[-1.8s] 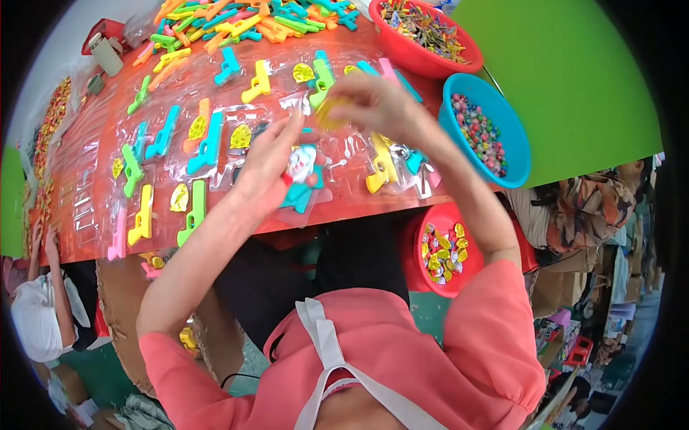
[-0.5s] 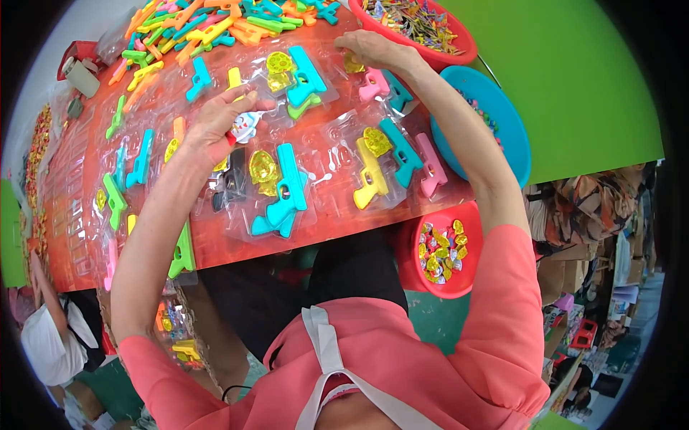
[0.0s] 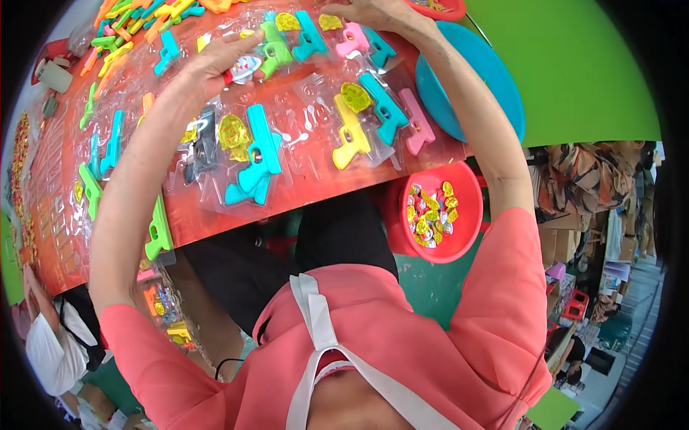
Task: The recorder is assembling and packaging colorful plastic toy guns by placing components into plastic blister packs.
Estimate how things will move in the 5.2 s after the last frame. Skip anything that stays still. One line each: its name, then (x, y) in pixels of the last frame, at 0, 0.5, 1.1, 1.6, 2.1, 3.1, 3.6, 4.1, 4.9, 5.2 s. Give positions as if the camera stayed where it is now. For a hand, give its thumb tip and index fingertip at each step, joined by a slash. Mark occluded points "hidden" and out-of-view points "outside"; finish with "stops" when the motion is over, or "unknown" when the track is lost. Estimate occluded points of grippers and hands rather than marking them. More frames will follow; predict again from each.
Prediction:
yellow toy badge: hidden (336, 187) (426, 145) (411, 158) (412, 161) (402, 146) (429, 149) (390, 100) (393, 106) (393, 106)
yellow toy badge: (244, 69) (327, 195) (359, 229) (360, 207) (344, 223) (359, 201) (351, 225) (328, 265) (312, 197) (328, 105)
blister pack with teal gun: (377, 105) (377, 105) (377, 105) (367, 114) (368, 116) (370, 118) (379, 153) (352, 179) (261, 112) (216, 141)
left hand: (267, 34)/(253, 41) (328, 149)/(341, 148) (364, 189)/(368, 184) (363, 167)/(367, 163) (335, 185)/(339, 178) (344, 160)/(356, 156) (346, 185)/(347, 164) (308, 226)/(317, 194) (230, 173)/(246, 152) (187, 208)/(202, 174)
right hand: (329, 7)/outside (322, 213)/(323, 162) (413, 143)/(417, 132) (399, 163)/(399, 149) (407, 167)/(403, 142) (403, 131)/(394, 140) (435, 134)/(429, 125) (385, 81)/(376, 77) (339, 192)/(326, 179) (339, 89)/(337, 82)

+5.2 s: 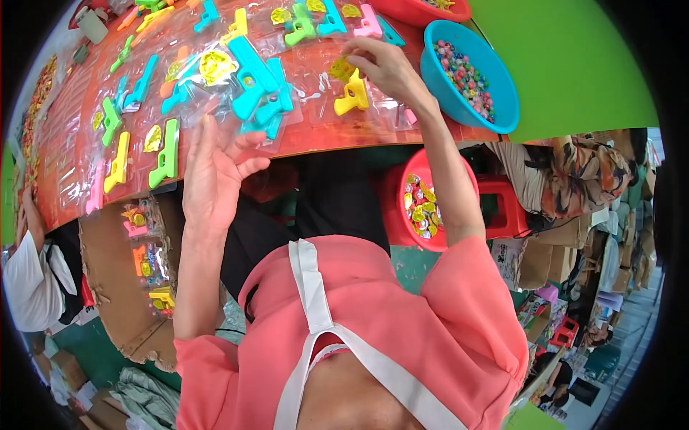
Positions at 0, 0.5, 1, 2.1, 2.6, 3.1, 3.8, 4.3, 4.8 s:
blister pack with teal gun: (243, 77) (298, 95) (362, 81) (356, 77) stops
handful of yellow toy badges: hidden hidden hidden hidden (448, 192) (401, 187) (392, 197) (398, 198) (396, 212)
left hand: (207, 118)/(225, 101) (252, 131)/(271, 116) (340, 91)/(346, 90) (381, 185)/(383, 179) (428, 176)/(428, 190) (413, 166)/(411, 178) (404, 170)/(408, 184) (412, 186)/(415, 189) (413, 189)/(415, 188)
right hand: (352, 59)/(351, 54) (347, 61)/(347, 48) (436, 204)/(445, 187) (406, 183)/(415, 167) (440, 194)/(443, 182) (422, 218)/(426, 211) (431, 191)/(435, 190) (424, 200)/(426, 196) (414, 214)/(423, 216)

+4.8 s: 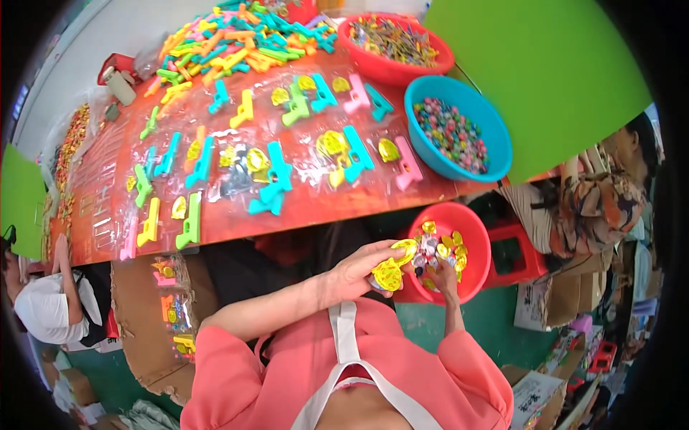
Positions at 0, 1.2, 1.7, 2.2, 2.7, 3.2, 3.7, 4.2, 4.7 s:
handful of yellow toy badges: (390, 271) (156, 225) (152, 216) (168, 212) (170, 217) (170, 223) (176, 218) (191, 202) (167, 215)
yellow toy badge: hidden (221, 81) (210, 91) (210, 91) (210, 91) (210, 91) (210, 91) (210, 91) hidden
yellow toy badge: hidden hidden hidden (246, 69) (239, 72) (246, 90) (245, 97) (194, 117) hidden
yellow toy badge: hidden hidden hidden hidden hidden hidden hidden (186, 174) (169, 135)
left hand: (403, 249)/(408, 247) (145, 207)/(152, 204) (147, 191)/(155, 187) (158, 191)/(167, 189) (161, 195)/(168, 194) (158, 202)/(167, 200) (165, 198)/(174, 191) (174, 185)/(185, 175) (151, 202)/(165, 197)
right hand: (428, 269)/(437, 271) (220, 76)/(223, 75) (220, 73)/(219, 69) (242, 65)/(248, 66) (244, 67)/(244, 63) (252, 82)/(258, 82) (248, 92)/(259, 84) (184, 172)/(184, 168) (167, 131)/(171, 127)

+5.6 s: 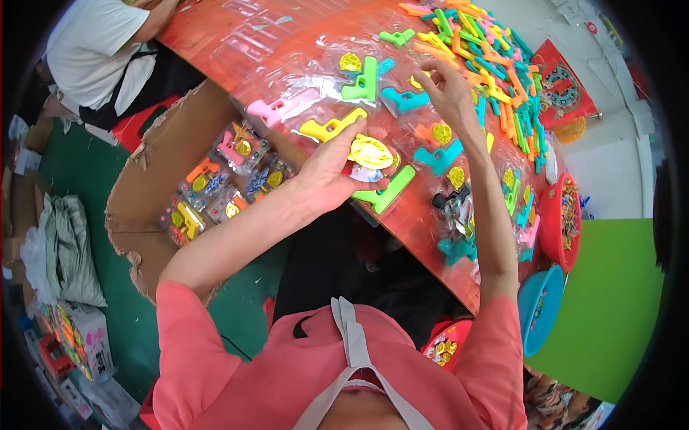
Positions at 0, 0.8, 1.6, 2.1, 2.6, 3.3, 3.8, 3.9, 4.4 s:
handful of yellow toy badges: (369, 155) (288, 185) (273, 168) (263, 154) (267, 158) (320, 165) hidden hidden hidden
yellow toy badge: hidden (351, 83) (293, 82) stops
yellow toy badge: hidden hidden hidden hidden hidden (332, 142) (399, 53) (406, 32) (412, 18)
yellow toy badge: hidden hidden hidden hidden hidden hidden (366, 83) (355, 69) (321, 61)
left hand: (359, 118)/(380, 134) (279, 149)/(296, 157) (264, 135)/(280, 136) (260, 123)/(275, 124) (258, 130)/(272, 128) (313, 123)/(334, 130) (372, 51)/(379, 54) (361, 41)/(368, 45) (325, 35)/(334, 41)
right hand: (413, 81)/(421, 73) (352, 84)/(350, 70) (297, 73)/(291, 69) (303, 79)/(300, 71) (300, 78)/(291, 73) (325, 152)/(316, 122) (396, 57)/(394, 53) (405, 37)/(404, 34) (408, 11)/(407, 12)

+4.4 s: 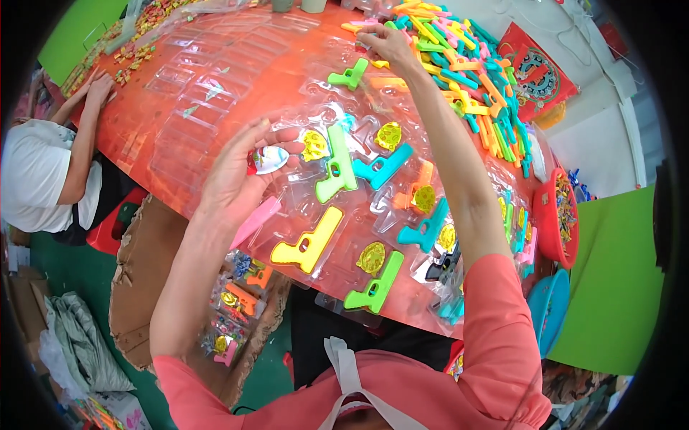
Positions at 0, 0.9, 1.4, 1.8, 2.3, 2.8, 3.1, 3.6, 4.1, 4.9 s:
yellow toy badge: (364, 46) (346, 61) stops
yellow toy badge: (268, 160) (251, 151) (315, 87) (346, 125) (323, 65) (323, 101) (325, 111) (318, 116) hidden hidden
blister pack with green gun: (332, 162) (332, 162) (332, 162) (327, 163) (283, 107) (223, 154) (230, 156) (253, 140) (301, 133) (310, 128)
left hand: (263, 122)/(277, 119) (227, 108)/(254, 114) (232, 90)/(249, 92) (270, 121)/(258, 113) (233, 96)/(214, 71) (175, 148)/(163, 123) (183, 147)/(170, 120) (208, 129)/(196, 102) (272, 108)/(264, 80) (296, 87)/(293, 68)
right hand: (357, 37)/(356, 38) (316, 41)/(325, 39) (308, 82)/(305, 86) (338, 116)/(344, 121) (316, 53)/(316, 62) (318, 103)/(314, 99) (321, 103)/(313, 97) (328, 105)/(316, 95) (506, 193)/(506, 173) (467, 368)/(479, 363)

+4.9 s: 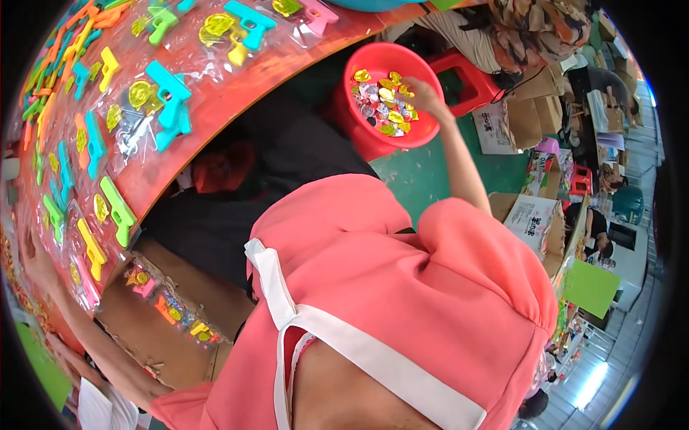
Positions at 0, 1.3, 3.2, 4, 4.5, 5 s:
yellow toy badge: (50, 173) (50, 173) (50, 173) (50, 173) (56, 174) (68, 208)
blister pack with teal gun: (62, 187) (62, 187) (62, 187) (62, 187) (66, 189) (84, 225)
yellow toy badge: hidden hidden (108, 276) (58, 138) (56, 128) (60, 126)
yellow toy badge: hidden (160, 82) (114, 282) (86, 224) (90, 227) (119, 282)
left hand: (33, 237)/(27, 233) (127, 69)/(147, 50) (94, 280)/(93, 263) (64, 209)/(73, 204) (71, 210)/(77, 207) (97, 257)/(104, 253)
right hand: (390, 95)/(399, 78) (163, 94)/(136, 77) (113, 283)/(101, 286) (52, 141)/(58, 131) (51, 128)/(59, 122) (61, 121)/(62, 117)

